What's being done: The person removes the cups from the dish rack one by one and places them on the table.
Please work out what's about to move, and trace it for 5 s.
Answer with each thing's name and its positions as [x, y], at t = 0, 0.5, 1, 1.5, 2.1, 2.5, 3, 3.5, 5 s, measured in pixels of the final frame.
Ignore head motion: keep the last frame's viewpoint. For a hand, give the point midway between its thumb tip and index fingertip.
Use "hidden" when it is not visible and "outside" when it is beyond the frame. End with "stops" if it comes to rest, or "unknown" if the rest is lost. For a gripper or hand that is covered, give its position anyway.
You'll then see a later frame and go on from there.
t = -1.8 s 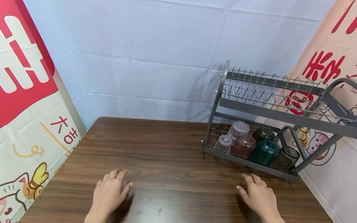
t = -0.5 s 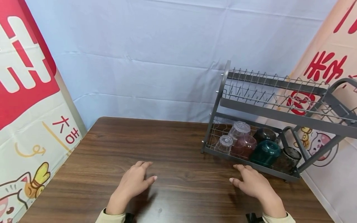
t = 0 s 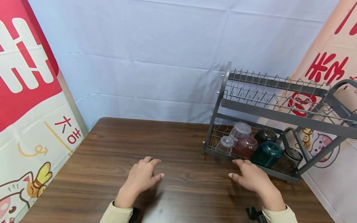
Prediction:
left hand: [166, 168] [171, 165] [175, 164] [179, 162] [185, 161] [187, 160] [190, 161] [191, 163] [190, 160]
right hand: [234, 168] [230, 161] [228, 153] [225, 148] [222, 142] stops

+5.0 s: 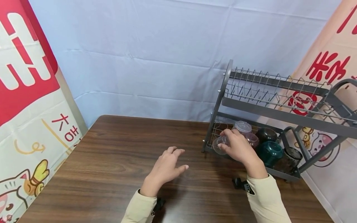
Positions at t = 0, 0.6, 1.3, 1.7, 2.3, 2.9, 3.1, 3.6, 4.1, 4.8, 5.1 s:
small clear glass: [221, 145] [218, 149] [215, 147] [213, 148] [209, 150] [203, 151] [203, 152] [202, 153] [200, 152] [192, 156] [187, 155]
left hand: [190, 158] [191, 153] [194, 150] [196, 147] [197, 147] [200, 149] [200, 149] [202, 150] [199, 150] [196, 153] [191, 152]
right hand: [224, 141] [222, 145] [221, 142] [219, 143] [215, 144] [209, 146] [209, 147] [209, 147] [208, 146] [205, 153] [203, 155]

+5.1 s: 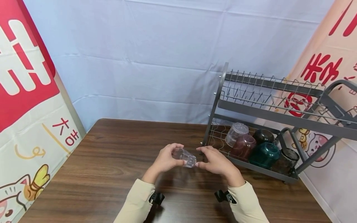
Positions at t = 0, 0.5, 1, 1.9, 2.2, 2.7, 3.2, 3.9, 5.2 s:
small clear glass: [185, 157] [178, 158] [170, 157] [158, 154] [153, 153] [146, 149] [142, 146] [138, 144] [135, 147]
left hand: [189, 154] [184, 155] [177, 154] [164, 150] [159, 148] [153, 144] [148, 141] [143, 139] [142, 140]
right hand: [200, 156] [197, 157] [191, 158] [181, 160] [178, 159] [175, 157] [174, 153] [169, 150] [168, 153]

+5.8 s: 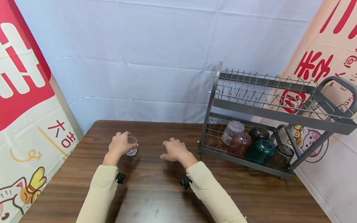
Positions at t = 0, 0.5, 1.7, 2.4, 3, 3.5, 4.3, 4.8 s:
left hand: [139, 139] [145, 142] [164, 154] [171, 158] [180, 158] [186, 159] [198, 158] [204, 157]
right hand: [166, 150] [168, 154] [186, 155] [196, 154] [204, 152] [209, 149] [218, 141] [225, 137]

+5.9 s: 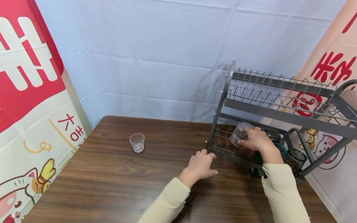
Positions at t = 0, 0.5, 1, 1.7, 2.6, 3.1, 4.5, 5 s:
translucent pink cup: [244, 150] [247, 150] [247, 147] [248, 143] [241, 148] [227, 150] [210, 157] [203, 158]
left hand: [221, 164] [220, 167] [220, 165] [215, 158] [210, 154] [206, 151] [196, 150] [194, 150]
right hand: [245, 137] [245, 141] [246, 140] [244, 139] [239, 143] [231, 145] [219, 145] [213, 147]

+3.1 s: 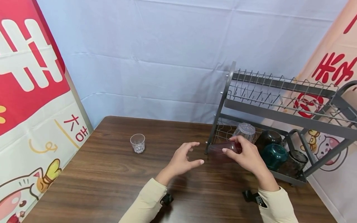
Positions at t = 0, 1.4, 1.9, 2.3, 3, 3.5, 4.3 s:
translucent pink cup: [224, 150] [207, 152] [200, 154] [198, 155] [199, 154] [197, 154] [187, 158]
left hand: [206, 152] [196, 150] [194, 150] [193, 150] [193, 150] [192, 151] [189, 153]
right hand: [231, 145] [219, 146] [213, 148] [211, 148] [210, 149] [208, 152] [203, 160]

